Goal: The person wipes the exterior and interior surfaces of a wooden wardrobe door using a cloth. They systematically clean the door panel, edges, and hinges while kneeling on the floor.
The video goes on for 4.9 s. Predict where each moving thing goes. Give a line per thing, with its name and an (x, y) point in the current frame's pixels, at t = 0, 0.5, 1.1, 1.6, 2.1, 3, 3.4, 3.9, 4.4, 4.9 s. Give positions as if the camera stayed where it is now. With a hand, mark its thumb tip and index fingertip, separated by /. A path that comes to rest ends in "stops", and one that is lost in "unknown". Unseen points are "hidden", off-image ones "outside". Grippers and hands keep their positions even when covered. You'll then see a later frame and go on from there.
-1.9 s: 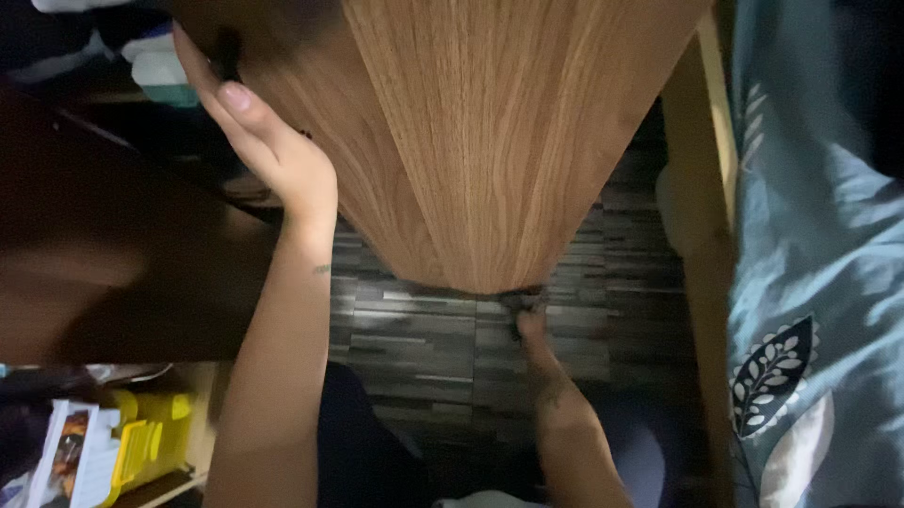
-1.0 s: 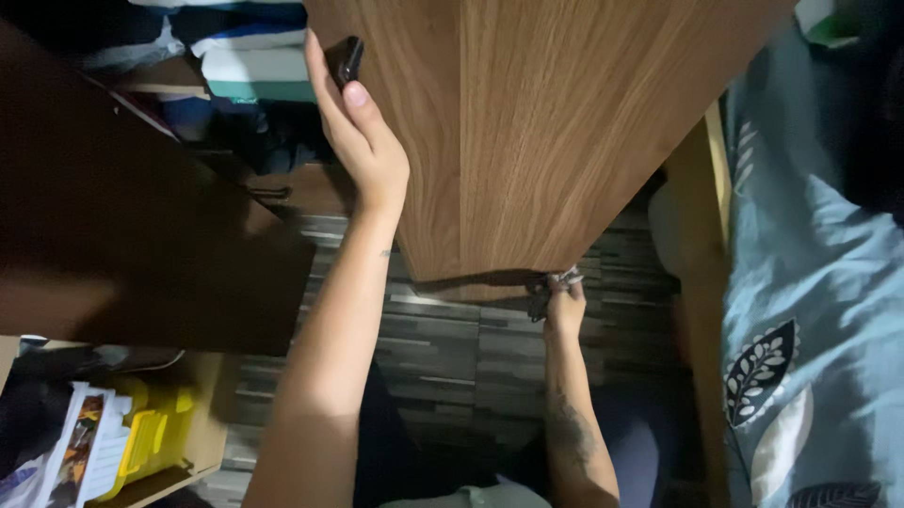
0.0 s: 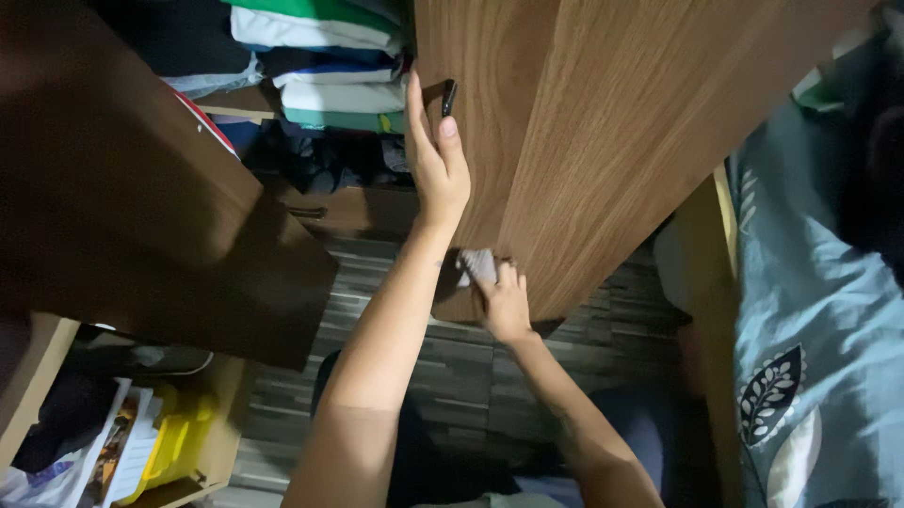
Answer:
gray cleaning cloth: (476, 267) (496, 182) (468, 195) (461, 240) (463, 276) (451, 257) (459, 305) (460, 317) (445, 274) (517, 181)
wood-grain door panel with black handle: (600, 99) (602, 81) (614, 78) (610, 87) (606, 92) (596, 93) (581, 97) (592, 84) (587, 86) (590, 78)
left hand: (446, 121)/(412, 78) (512, 220)/(497, 182) (484, 196)/(440, 177) (472, 233)/(438, 220) (473, 266)/(461, 263) (472, 245)/(438, 238) (430, 289)/(445, 290) (453, 296)/(454, 292) (477, 271)/(435, 269) (567, 215)/(558, 176)
right hand: (475, 295)/(473, 273) (541, 193)/(499, 173) (711, 124)/(755, 101) (731, 145)/(765, 133) (727, 153)/(770, 130) (731, 167)/(772, 144) (730, 170)/(775, 141) (730, 158)/(768, 140) (695, 161)/(732, 149) (686, 160)/(729, 141)

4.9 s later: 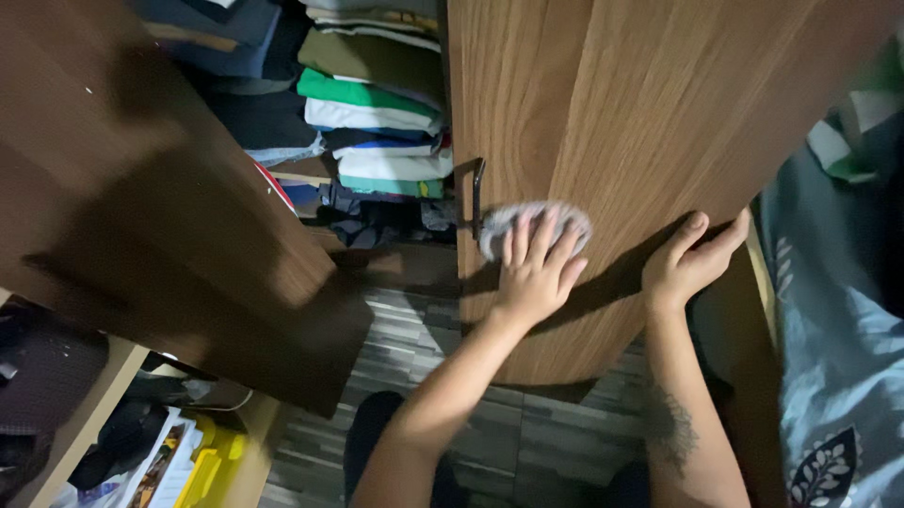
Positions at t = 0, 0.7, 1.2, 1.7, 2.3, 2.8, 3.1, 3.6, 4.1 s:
gray cleaning cloth: (534, 230) (538, 191) outside (626, 17) outside hidden hidden hidden hidden
wood-grain door panel with black handle: (607, 148) (625, 142) outside hidden hidden hidden hidden hidden hidden
left hand: (582, 264)/(574, 226) (584, 224)/(592, 182) (660, 19)/outside (717, 63)/outside outside unknown
right hand: (699, 219)/(740, 202) (693, 217)/(730, 203) (670, 305)/(701, 295) (694, 331)/(715, 322) (782, 403)/(802, 365) outside unknown

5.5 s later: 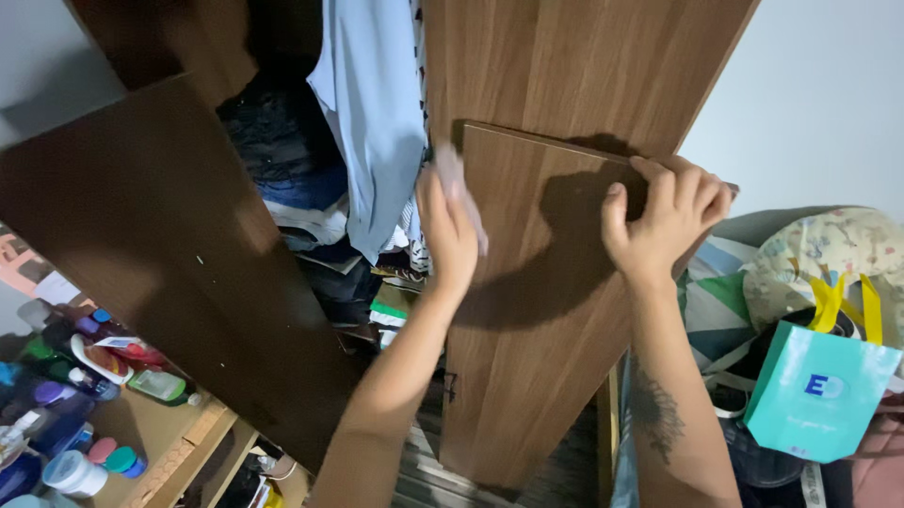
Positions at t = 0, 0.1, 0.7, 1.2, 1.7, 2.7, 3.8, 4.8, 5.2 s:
gray cleaning cloth: (459, 190) (467, 123) (534, 152) (505, 144) (576, 187) (570, 146) (741, 209) (591, 365) (653, 273)
wood-grain door panel with black handle: (541, 322) (548, 322) (551, 318) (538, 319) (529, 328) (533, 335) (536, 305) stops
left hand: (453, 193)/(441, 167) (467, 137)/(453, 110) (607, 163)/(599, 147) (504, 126)/(496, 115) (635, 160)/(635, 144) (574, 150)/(558, 168) (566, 144)/(543, 168) (565, 139)/(545, 158) (567, 139)/(545, 158)
right hand: (617, 188)/(639, 167) (620, 188)/(639, 171) (631, 192)/(639, 169) (640, 189)/(648, 169) (619, 199)/(652, 162) (573, 162)/(583, 121) (788, 185)/(825, 173) (619, 358)/(614, 355) (661, 262)/(698, 264)

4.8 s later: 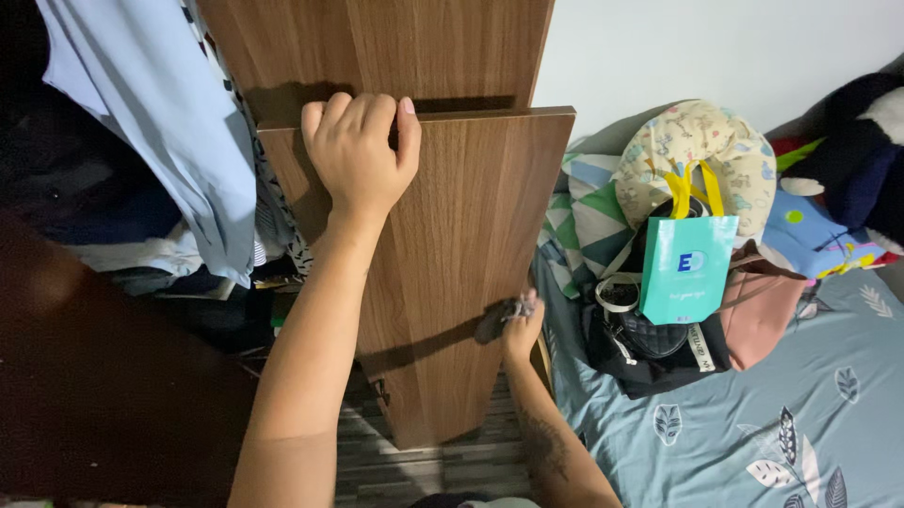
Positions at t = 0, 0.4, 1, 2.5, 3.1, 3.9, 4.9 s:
gray cleaning cloth: (506, 315) (535, 216) (468, 306) (496, 153) (471, 135) (518, 202) (516, 257)
wood-grain door panel with black handle: (431, 296) (425, 293) (429, 297) (415, 298) (402, 303) (409, 294) (428, 266)
left hand: (405, 99)/(390, 125) (407, 98)/(390, 125) (416, 103)/(395, 128) (411, 100)/(389, 123) (403, 98)/(392, 118) (405, 97)/(390, 115) (404, 101)/(399, 107)
right hand: (528, 300)/(523, 298) (539, 203)/(571, 196) (463, 335)/(448, 307) (474, 198)/(464, 141) (440, 172)/(421, 109) (511, 211)/(548, 182) (528, 258)/(541, 235)

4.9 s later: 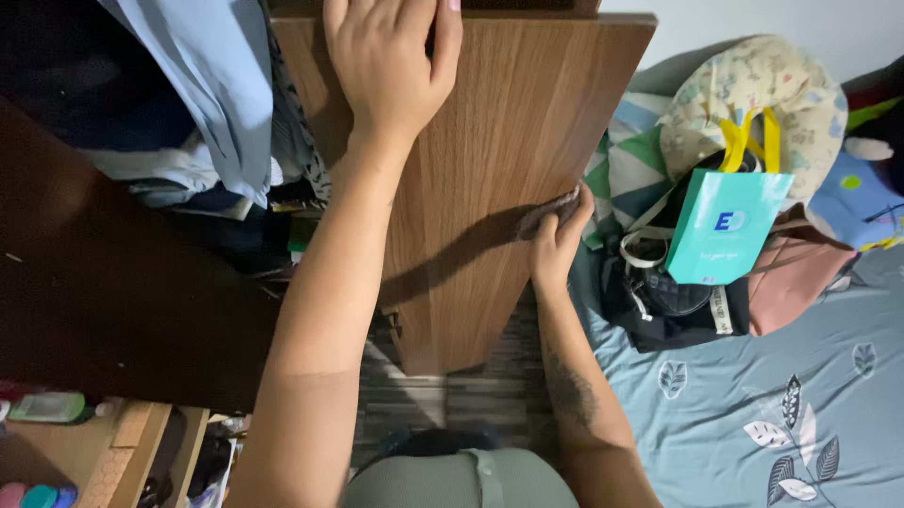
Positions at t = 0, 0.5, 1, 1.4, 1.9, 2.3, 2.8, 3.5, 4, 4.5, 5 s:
gray cleaning cloth: (552, 212) (516, 289) (562, 164) (474, 242) (463, 220) (490, 138) (497, 247) (525, 182) (494, 227) (446, 204) (475, 216)
wood-grain door panel with black handle: (456, 214) (449, 213) (442, 212) (443, 220) (447, 228) (446, 225) (449, 235) (444, 231) (450, 246) (444, 257) (443, 256)
right hand: (566, 214)/(586, 189) (520, 284)/(529, 266) (552, 196)/(599, 152) (461, 275)/(428, 243) (444, 264)/(405, 227) (440, 177)/(421, 130) (475, 272)/(460, 239) (483, 206)/(495, 155) (466, 258)/(448, 222) (402, 250)/(379, 216) (459, 246)/(421, 226)

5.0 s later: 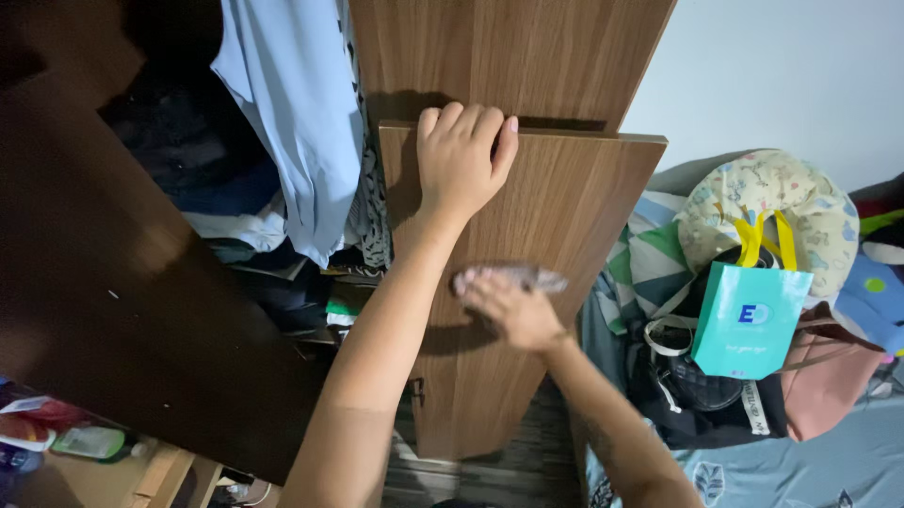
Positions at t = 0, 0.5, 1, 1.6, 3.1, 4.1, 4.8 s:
gray cleaning cloth: (508, 281) (606, 183) (556, 173) (588, 239) (601, 218) (516, 214) (476, 284)
wood-grain door panel with black handle: (490, 306) (489, 304) (492, 306) (495, 310) (496, 286) (481, 281) (474, 278)
left hand: (513, 119)/(493, 135) (515, 118)/(493, 130) (530, 139)/(491, 135) (530, 136)/(495, 134) (523, 125)/(494, 125) (521, 127)/(488, 120) (518, 124)/(488, 117)
right hand: (492, 307)/(461, 287) (567, 201)/(595, 153) (487, 216)/(504, 162) (545, 251)/(572, 217) (569, 233)/(608, 203) (453, 244)/(454, 206) (461, 306)/(430, 282)

